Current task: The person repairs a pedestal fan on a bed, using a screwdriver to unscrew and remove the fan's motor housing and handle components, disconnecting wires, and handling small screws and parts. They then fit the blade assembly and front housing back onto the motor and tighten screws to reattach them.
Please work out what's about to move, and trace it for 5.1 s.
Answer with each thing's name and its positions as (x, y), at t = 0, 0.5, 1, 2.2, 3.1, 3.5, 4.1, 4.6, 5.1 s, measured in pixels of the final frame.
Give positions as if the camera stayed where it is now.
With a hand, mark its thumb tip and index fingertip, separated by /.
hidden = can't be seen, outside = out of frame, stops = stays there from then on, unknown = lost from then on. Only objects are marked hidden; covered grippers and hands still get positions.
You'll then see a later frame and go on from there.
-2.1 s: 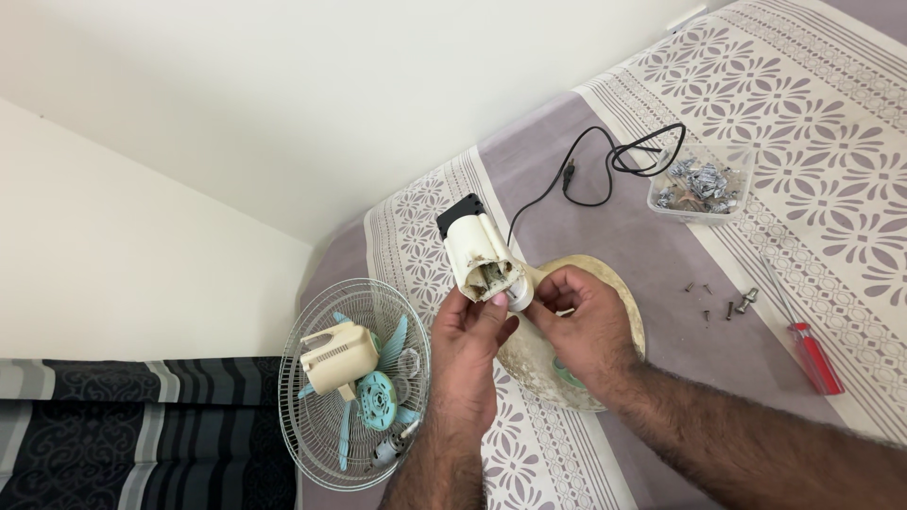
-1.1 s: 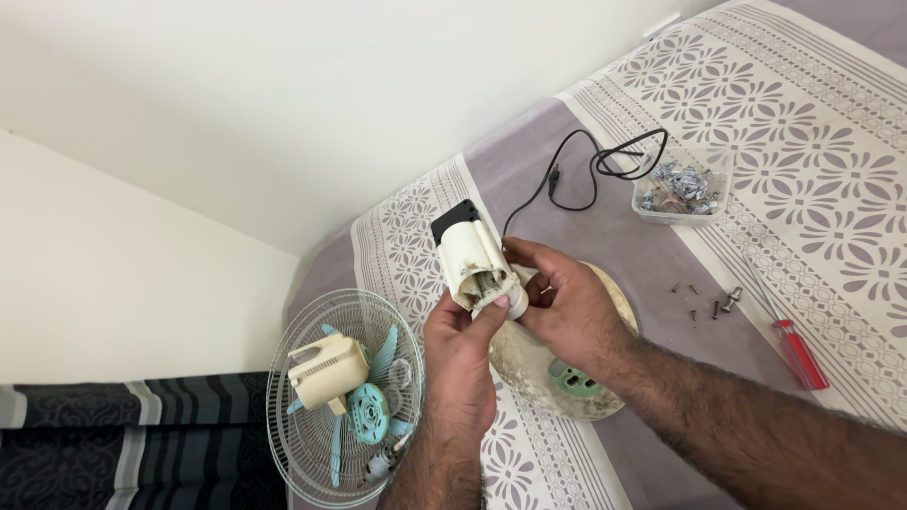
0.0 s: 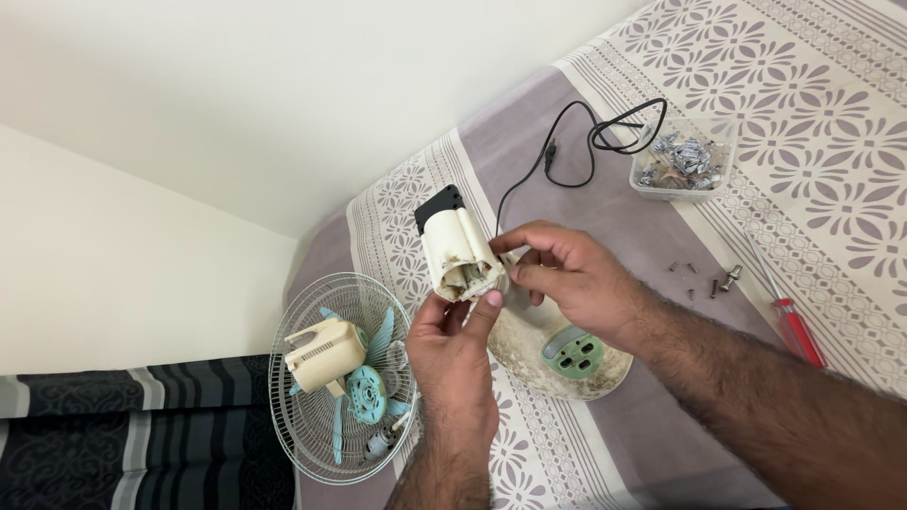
cream fan stand with motor housing: (490, 280) (491, 279) (492, 278) (499, 276) (516, 272) (518, 270) (519, 272) (527, 265) (556, 248)
left hand: (496, 297)/(474, 272) (494, 304)/(485, 296) (482, 295)/(471, 286) (478, 285)/(482, 256) (488, 287)/(493, 264) (478, 283)/(497, 268) (484, 278)/(497, 262) (495, 279)/(497, 247) (553, 301)/(516, 248)
right hand: (515, 277)/(494, 256) (516, 262)/(496, 263) (508, 252)/(481, 244) (519, 304)/(523, 291) (521, 295)/(527, 286) (532, 297)/(539, 295) (534, 299)/(527, 258) (516, 296)/(511, 232) (545, 283)/(534, 248)

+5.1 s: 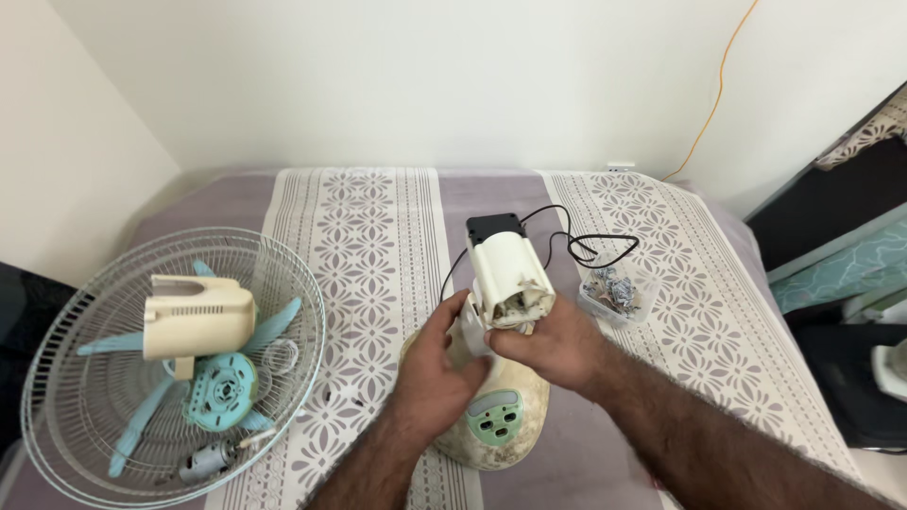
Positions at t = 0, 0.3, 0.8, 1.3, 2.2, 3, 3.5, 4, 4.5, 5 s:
cream fan stand with motor housing: (503, 315) (449, 315) (432, 312) (448, 312) (554, 345) (575, 352) (505, 252) stops
left hand: (485, 361)/(467, 298) (525, 362)/(493, 304) (519, 354)/(490, 300) (508, 359)/(483, 295) (505, 338)/(462, 296) (477, 348)/(436, 309) (488, 389)/(470, 386) (531, 384)/(518, 380) (537, 393)/(523, 388) (549, 384)/(529, 364)
right hand: (492, 342)/(485, 305) (494, 343)/(485, 271) (500, 356)/(487, 286) (503, 353)/(485, 286) (504, 390)/(515, 317) (619, 391)/(615, 377) (602, 392)/(611, 384) (601, 395)/(607, 381) (590, 400)/(600, 379) (588, 386)/(570, 366)

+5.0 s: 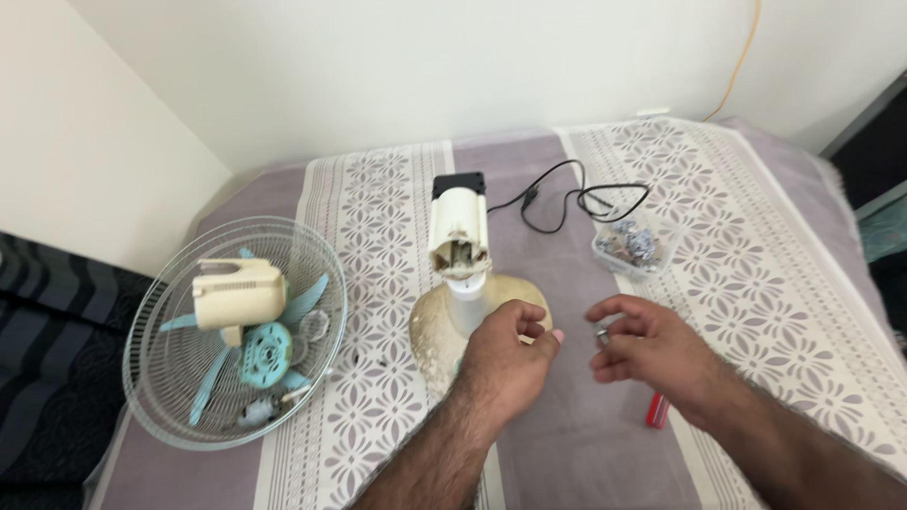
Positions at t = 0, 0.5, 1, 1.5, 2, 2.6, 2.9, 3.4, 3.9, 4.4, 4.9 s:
long silver bolt: (602, 337) (589, 284) (530, 233) (488, 220) (493, 229) (497, 244) (490, 250) (493, 262) (496, 276) (500, 278) (504, 280)
small metal nut: hidden (580, 284) (537, 236) (501, 224) (508, 233) (506, 245) hidden hidden hidden hidden hidden
left hand: (556, 339)/(540, 322) (597, 296)/(603, 278) (543, 241)/(551, 225) (505, 234)/(515, 217) (511, 242)/(519, 229) (517, 255)/(527, 238) (523, 254)/(526, 243) (501, 247)/(498, 267) (514, 265)/(516, 266) (516, 259)/(517, 273) (518, 265)/(517, 278)
right hand: (604, 341)/(588, 323) (622, 291)/(615, 280) (593, 239)/(583, 237) (541, 208)/(545, 248) (550, 249)/(545, 229) (559, 257)/(554, 260) (545, 252)/(549, 263) (564, 254)/(547, 262) (536, 260)/(535, 292) (562, 276)/(556, 274) (550, 278)/(550, 305)

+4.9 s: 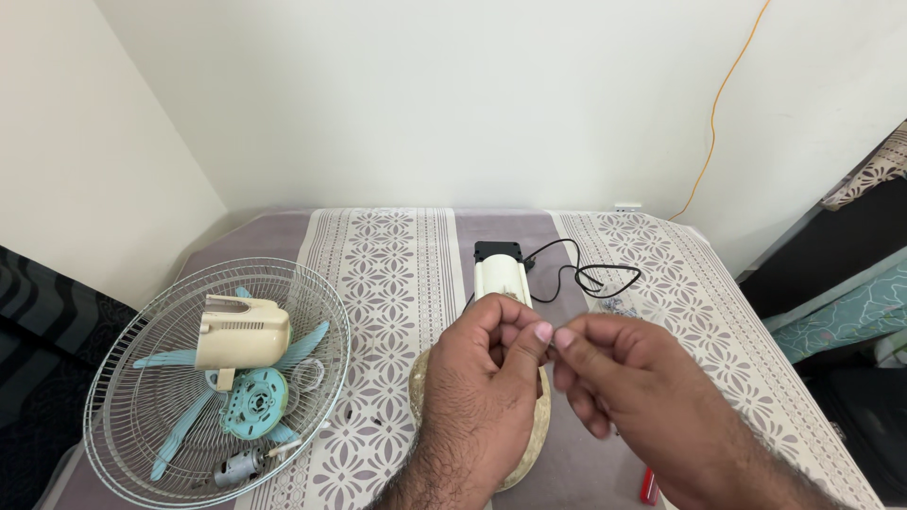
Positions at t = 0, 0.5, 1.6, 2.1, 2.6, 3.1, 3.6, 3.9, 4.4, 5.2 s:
cream fan stand with motor housing: (502, 285) (502, 285) (502, 285) (502, 285) (502, 285) (502, 285) (502, 285) (502, 285) (475, 334) (477, 325)
long silver bolt: (556, 339) (558, 341) (564, 325) (545, 331) (558, 344) (563, 382) (561, 326) (547, 334) hidden hidden
left hand: (544, 328)/(542, 340) (538, 335)/(541, 341) (540, 327)/(544, 335) (527, 316)/(529, 350) (542, 338)/(541, 344) (539, 338)/(540, 351) (441, 326)/(441, 330) (465, 354)/(454, 349) (477, 345)/(471, 339) (489, 350)/(486, 341)
right hand: (566, 343)/(562, 370) (579, 347)/(570, 342) (559, 349)/(546, 335) (561, 333)/(548, 331) (567, 318)/(548, 367) (563, 347)/(547, 371) (586, 330)/(572, 324) (554, 334)/(549, 333) (556, 342)/(548, 329) (551, 352)/(550, 333)

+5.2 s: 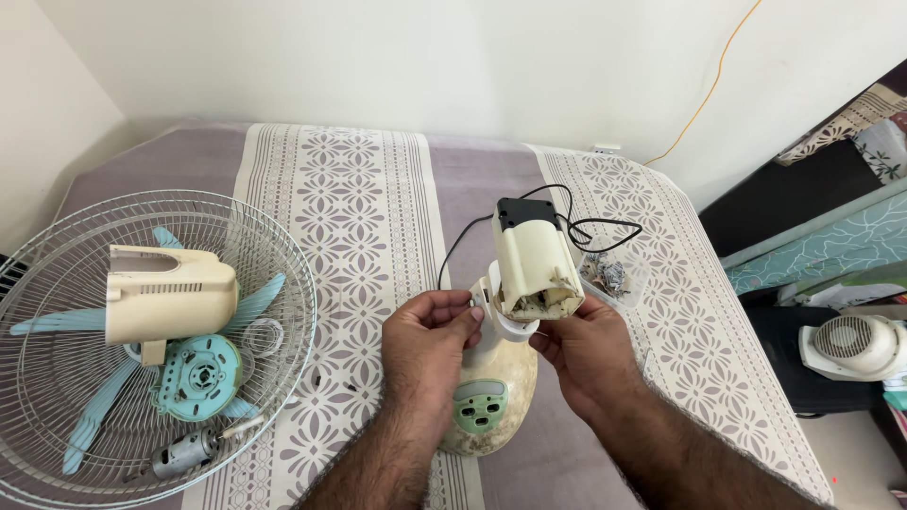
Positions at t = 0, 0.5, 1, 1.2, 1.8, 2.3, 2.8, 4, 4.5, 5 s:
cream fan stand with motor housing: (516, 319) (518, 320) (525, 323) (529, 322) (536, 329) (545, 330) (517, 330) (508, 340) stops
red-handled screwdriver: (628, 445) (628, 445) (628, 445) (628, 445) (628, 445) (628, 445) (633, 408) (620, 406) (643, 406) (613, 404)
left hand: (478, 311)/(473, 300) (471, 311)/(468, 300) (465, 313)/(467, 301) (463, 311)/(463, 299) (503, 333)/(467, 298) (512, 310)/(455, 298) (471, 310)/(434, 291) (454, 325)/(418, 293) stops
right hand: (539, 310)/(538, 290) (538, 316)/(523, 304) (528, 322)/(510, 313) (526, 326)/(510, 319) (520, 330)/(504, 297) (607, 386)/(615, 381) (594, 407)/(617, 405) (528, 393)/(523, 349) (534, 380)/(536, 356) (529, 370)/(518, 370)

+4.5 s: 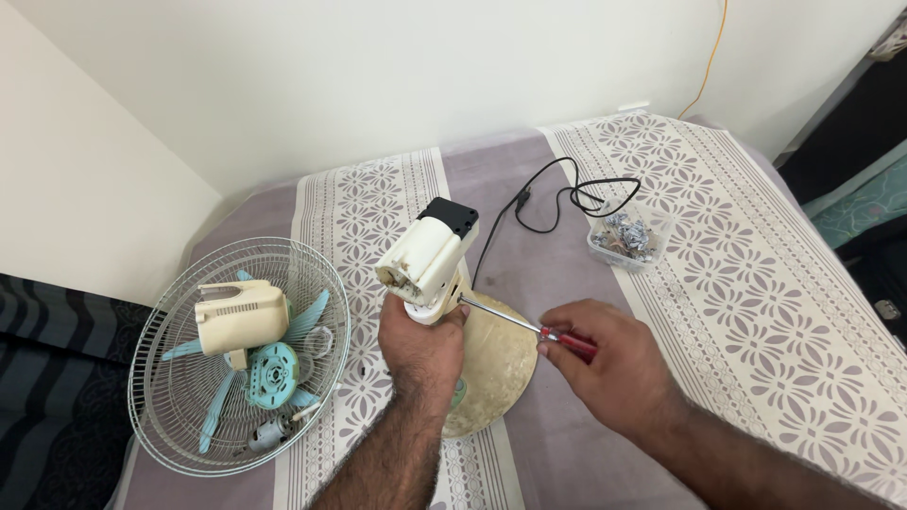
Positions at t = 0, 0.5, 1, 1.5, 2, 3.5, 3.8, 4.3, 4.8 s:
red-handled screwdriver: (546, 333) (543, 340) (541, 345) (541, 343) (541, 347) (548, 355) (533, 347) (540, 348) (540, 364)
right hand: (543, 347)/(545, 324) (541, 339)/(536, 341) (543, 335)/(531, 346) (544, 334)/(531, 349) (545, 345)/(533, 345) (542, 351)/(536, 357) (535, 354)/(523, 354) (537, 370)/(532, 347) (528, 358)/(519, 364)

